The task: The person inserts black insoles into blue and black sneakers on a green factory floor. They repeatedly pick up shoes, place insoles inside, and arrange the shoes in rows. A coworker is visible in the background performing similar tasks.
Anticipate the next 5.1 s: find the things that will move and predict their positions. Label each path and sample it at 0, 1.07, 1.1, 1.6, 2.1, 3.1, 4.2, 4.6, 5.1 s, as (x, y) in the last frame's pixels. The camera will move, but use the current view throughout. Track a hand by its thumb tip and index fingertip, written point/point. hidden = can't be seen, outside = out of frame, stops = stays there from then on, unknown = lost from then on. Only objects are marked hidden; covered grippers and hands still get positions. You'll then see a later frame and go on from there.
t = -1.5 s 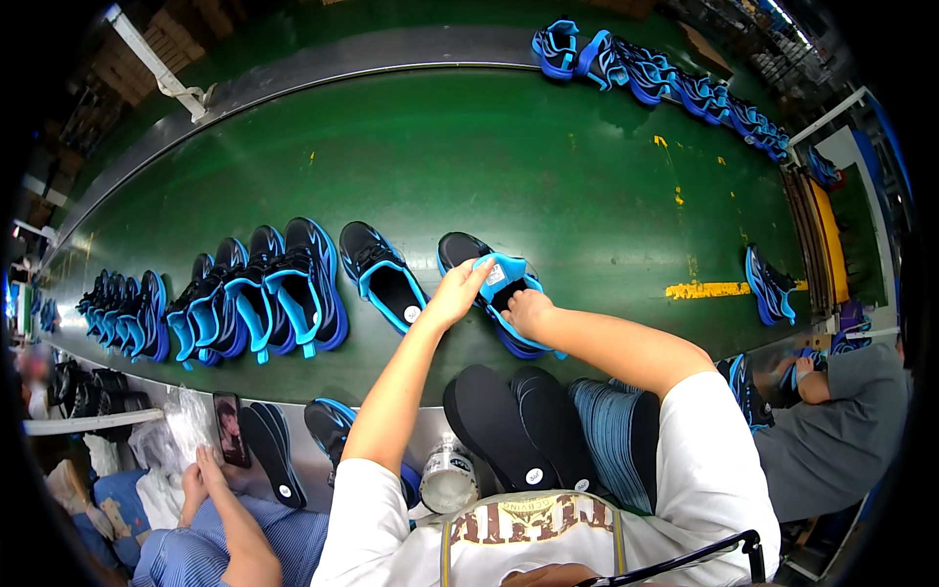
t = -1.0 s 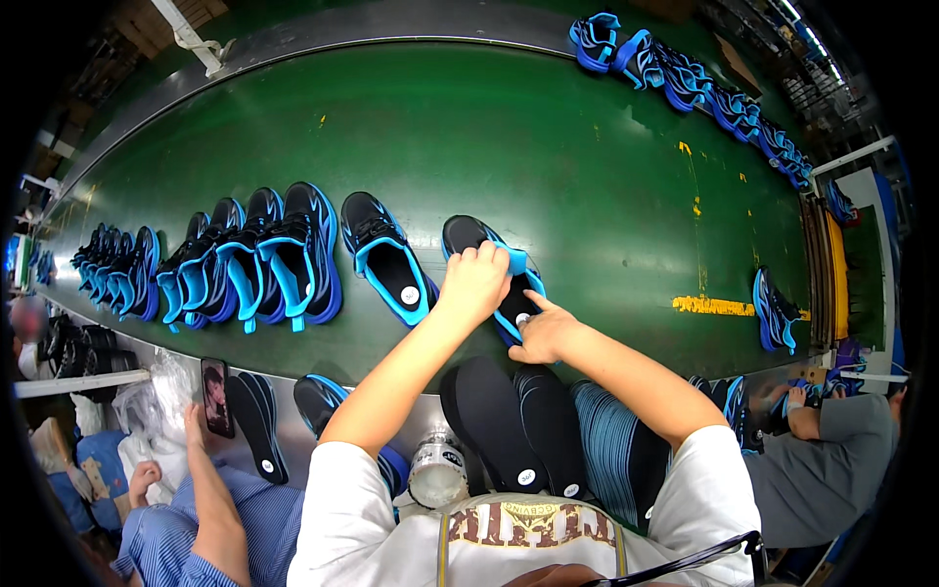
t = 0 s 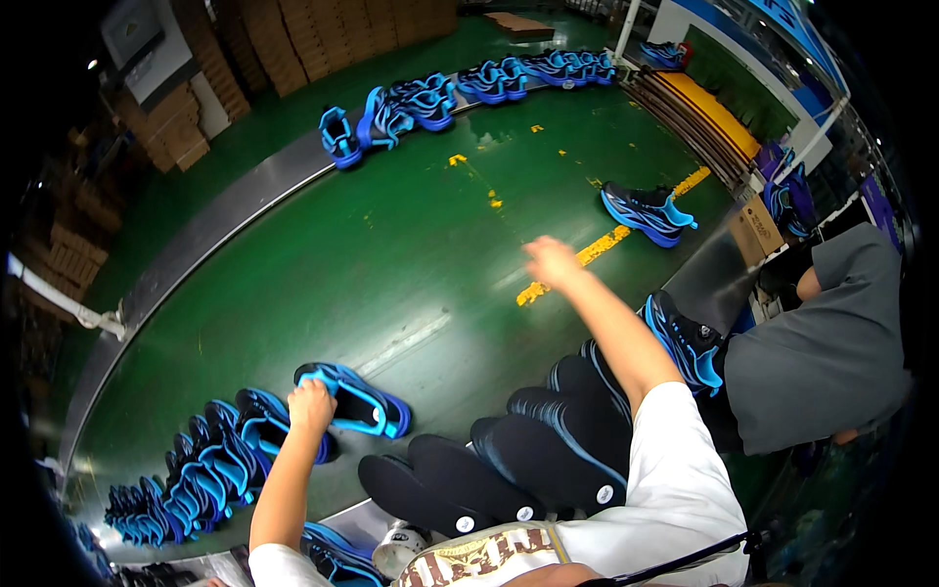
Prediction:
blue and black sneaker: (352, 401) (348, 400) (349, 401) (334, 413) (339, 408) (318, 408) stops
blue and black sneaker: (646, 213) (581, 237) (566, 246) (425, 333) stops
black insole: (357, 406) (352, 403) (351, 407) (340, 424) (343, 420) (320, 428) stops
black insole: (415, 495) (415, 495) (415, 495) (415, 495) (415, 495) (443, 481) (451, 334) stops
left hand: (326, 398)/(315, 391) (312, 419)/(303, 417) (313, 420)/(303, 418) (291, 400)/(295, 418) (307, 385)/(301, 378) (421, 291)/(415, 293) (422, 296)/(427, 306) (427, 296)/(429, 300) (433, 301)/(429, 308)
right hand: (527, 268)/(526, 252) (581, 246)/(584, 235) (565, 252)/(570, 238) (413, 485)/(406, 464) (473, 518)/(478, 487) (476, 518)/(463, 486) (478, 346)/(477, 343) (449, 344)/(454, 333) (459, 342)/(459, 339)

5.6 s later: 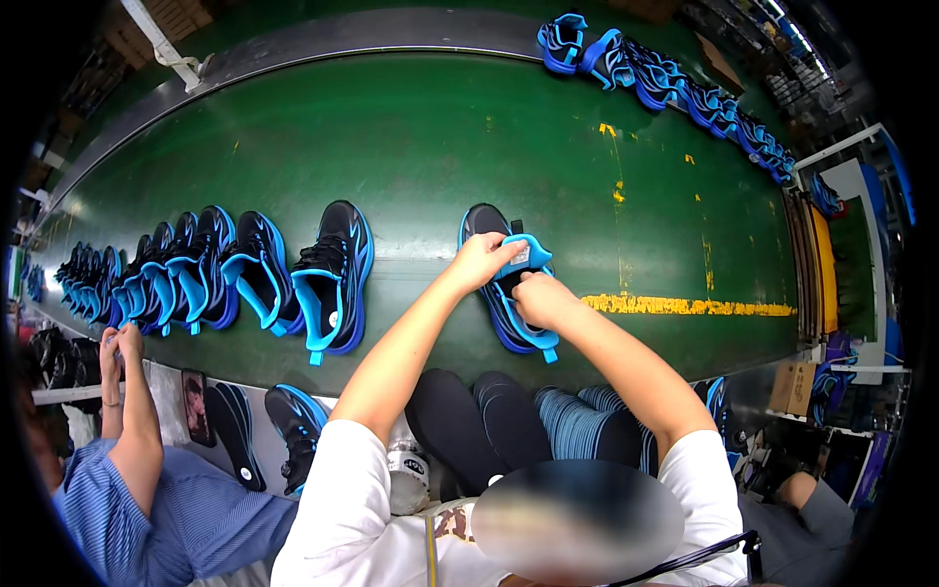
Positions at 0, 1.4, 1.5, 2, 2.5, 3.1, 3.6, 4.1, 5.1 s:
blue and black sneaker: hidden (768, 322) (768, 322) (768, 322) (768, 322) (784, 332) (776, 335) (752, 308) (625, 316)
black insole: (512, 291) hidden hidden (522, 290) (526, 321) (518, 291) stops
black insole: (509, 418) (509, 418) (509, 418) (509, 418) (509, 418) hidden hidden hidden (585, 431)
left hand: (523, 248)/(515, 253) (534, 267)/(523, 249) (537, 264)/(523, 245) (523, 243)/(515, 214) (506, 311)/(511, 303) (476, 252)/(466, 254) (401, 296)/(397, 310) (488, 325)/(463, 334) (596, 289)/(582, 246)
right hand: (521, 304)/(524, 303) (492, 293)/(486, 283) (493, 289)/(487, 278) (519, 345)/(530, 316) (557, 393)/(548, 371) (739, 351)/(751, 344) (750, 356)/(761, 350) (689, 300)/(693, 294) (576, 486)/(603, 459)

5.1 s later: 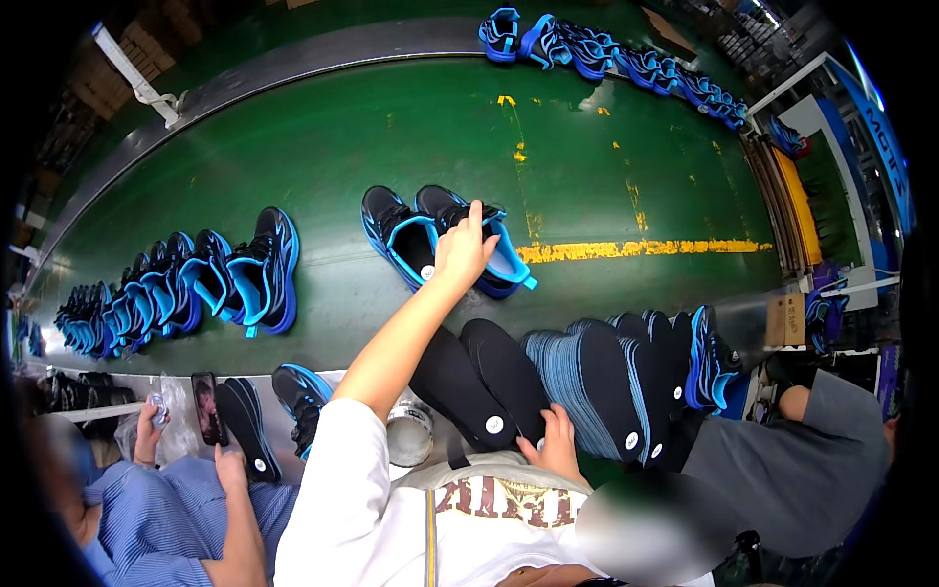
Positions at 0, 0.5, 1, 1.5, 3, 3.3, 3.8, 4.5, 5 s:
blue and black sneaker: (475, 241) (478, 244) (494, 246) (501, 243) (507, 245) (496, 244) (505, 234) (504, 242) (505, 247)
black insole: (509, 379) (564, 285) (507, 251) (515, 253) hidden hidden (521, 258) (519, 262) (512, 257)
left hand: (496, 239)/(474, 203) (482, 209)/(464, 196) (496, 215)/(481, 210) (515, 217)/(503, 208) (525, 231)/(512, 217) (526, 242)/(515, 224) (502, 210)/(490, 191) (496, 242)/(488, 237) (485, 230)/(479, 228)
right hand: (520, 441)/(544, 411) (587, 369)/(588, 356) (533, 273)/(531, 273) (531, 288)/(537, 278) (508, 268)/(500, 264) (488, 265)/(483, 259) (526, 294)/(541, 285) (560, 316)/(549, 297) (627, 370)/(652, 333)

